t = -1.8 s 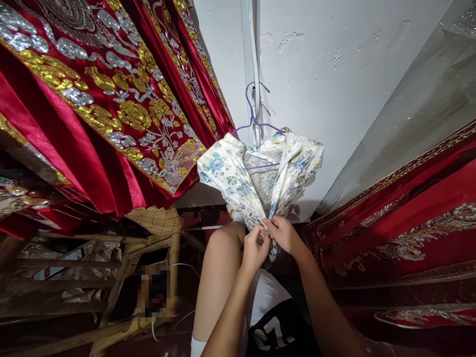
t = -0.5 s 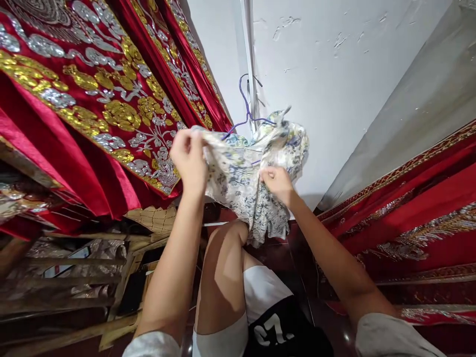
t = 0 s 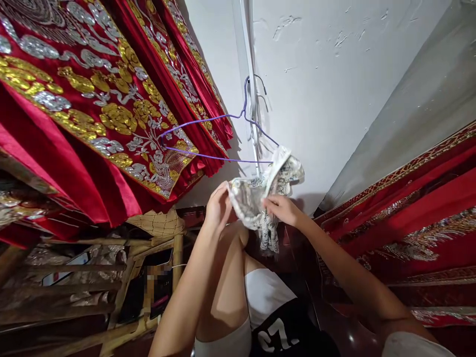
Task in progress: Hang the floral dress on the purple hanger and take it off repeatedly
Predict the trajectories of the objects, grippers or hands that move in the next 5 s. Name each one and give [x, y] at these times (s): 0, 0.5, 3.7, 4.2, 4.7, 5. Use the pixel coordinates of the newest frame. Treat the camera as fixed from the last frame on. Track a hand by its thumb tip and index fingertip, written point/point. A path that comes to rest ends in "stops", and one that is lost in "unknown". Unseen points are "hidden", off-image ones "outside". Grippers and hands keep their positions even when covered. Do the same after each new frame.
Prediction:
floral dress: [266, 196] [273, 246] [269, 174] [206, 250] [241, 179] [247, 188]
purple wire hanger: [238, 129] [238, 129] [209, 124] [202, 159] [249, 109] [258, 130]
left hand: [234, 186]/[235, 190] [263, 206]/[272, 201] [213, 141]/[210, 149] [234, 142]/[246, 149] [239, 201]/[234, 194] [236, 221]/[238, 213]
right hand: [260, 200]/[262, 211] [268, 236]/[272, 233] [325, 115]/[283, 128] [261, 197]/[257, 160] [286, 164]/[285, 121] [264, 215]/[267, 202]

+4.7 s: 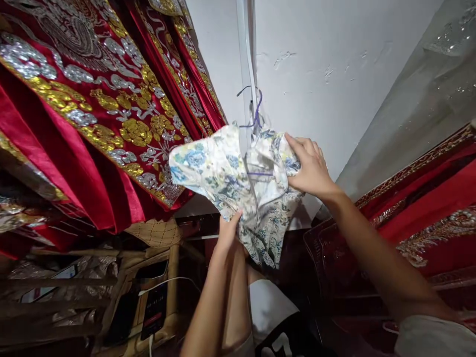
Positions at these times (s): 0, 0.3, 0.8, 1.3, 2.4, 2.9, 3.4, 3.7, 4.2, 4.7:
floral dress: [242, 188] [247, 198] [242, 198] [264, 194] [249, 185] [267, 240] [288, 253] [283, 225] [276, 215] [257, 210]
purple wire hanger: [254, 129] [262, 147] stops
left hand: [239, 210]/[234, 204] [236, 230]/[237, 223] [243, 242]/[228, 235] [267, 247]/[268, 253] [179, 169]/[184, 172] [265, 209]/[266, 219] [257, 222]/[257, 242] [245, 219]/[248, 224] [247, 217]/[240, 227] [208, 198]/[211, 200]
right hand: [284, 175]/[282, 137] [264, 224]/[266, 212] [260, 237]/[264, 252] [267, 192]/[270, 201] [264, 203]/[267, 213] unknown

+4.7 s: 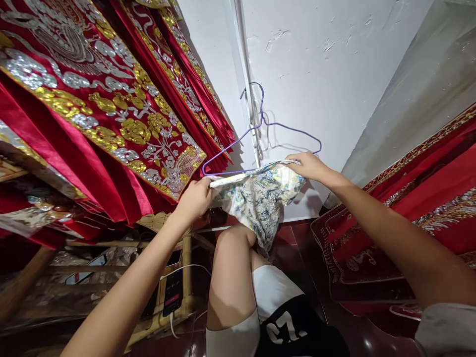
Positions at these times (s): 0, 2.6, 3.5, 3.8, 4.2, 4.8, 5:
floral dress: [259, 200] [226, 247] [251, 197] [249, 193] [268, 182] [274, 184] [267, 187]
purple wire hanger: [263, 137] hidden [250, 134] stops
right hand: [286, 164]/[283, 168] [276, 327]/[261, 204] [270, 221]/[272, 235] [273, 218]/[276, 230] [265, 223]/[265, 234] [255, 151]/[255, 162] [256, 151]/[258, 164]

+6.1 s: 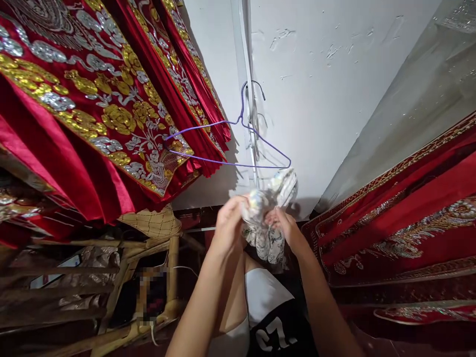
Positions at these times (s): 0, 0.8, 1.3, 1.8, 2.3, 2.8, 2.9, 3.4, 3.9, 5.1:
floral dress: [268, 216] [252, 209] [266, 219] [269, 217] [261, 232] [259, 209] [260, 206] [269, 195] [270, 198] [250, 197]
purple wire hanger: [237, 136] [237, 136] [237, 136] [237, 136] [237, 136] [259, 139] [258, 141] [245, 131] [246, 131] [262, 126]
left hand: [247, 206]/[248, 213] [226, 219]/[223, 224] [226, 258]/[234, 251] [223, 235]/[215, 240] [223, 248]/[213, 257] [224, 155]/[230, 151] [225, 152]/[233, 147] [213, 146]/[218, 146] [204, 162]/[205, 164] [211, 184]/[233, 185]
right hand: [275, 207]/[267, 221] [270, 165]/[259, 151] [289, 174]/[278, 168] [295, 171]/[285, 167] [284, 177]/[276, 173] [286, 186]/[273, 180] [294, 181]/[278, 172] [312, 149]/[314, 153] unknown

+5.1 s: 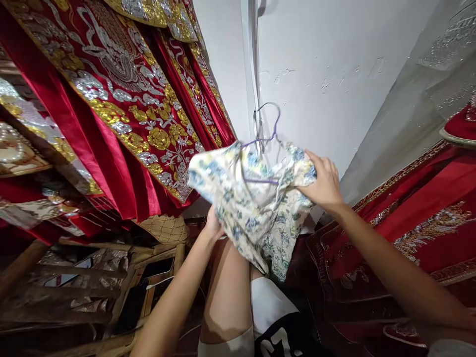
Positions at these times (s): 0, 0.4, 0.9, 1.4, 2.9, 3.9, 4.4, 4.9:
floral dress: [257, 203] [248, 194] [243, 197] [250, 198] [261, 194] [266, 190] [254, 191] [266, 212]
purple wire hanger: [268, 143] [257, 136] [261, 141] stops
left hand: [223, 191]/[241, 193] [245, 221]/[241, 213] [247, 234]/[238, 221] [247, 236]/[241, 225] [272, 241]/[274, 243] [261, 157]/[262, 161] [198, 169]/[202, 178] [230, 222]/[238, 223]
right hand: [291, 181]/[302, 151] [278, 181]/[286, 151] [269, 223]/[266, 225] [264, 222]/[266, 230] [270, 161]/[269, 166] [269, 159]/[268, 170] [270, 202]/[273, 211] [261, 240]/[266, 249]

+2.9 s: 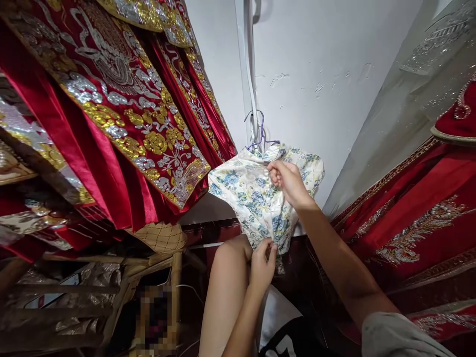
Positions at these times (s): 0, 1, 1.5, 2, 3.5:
floral dress: [262, 196] [267, 192] [255, 194] [268, 214] [250, 224]
left hand: [274, 244]/[276, 246] [261, 160]/[262, 164] [197, 174]/[201, 182] [231, 226]/[240, 227] [221, 224]/[217, 222]
right hand: [270, 164]/[269, 168] [269, 161]/[268, 172] [271, 204]/[275, 213] [263, 243]/[269, 253] [269, 176]/[269, 179]

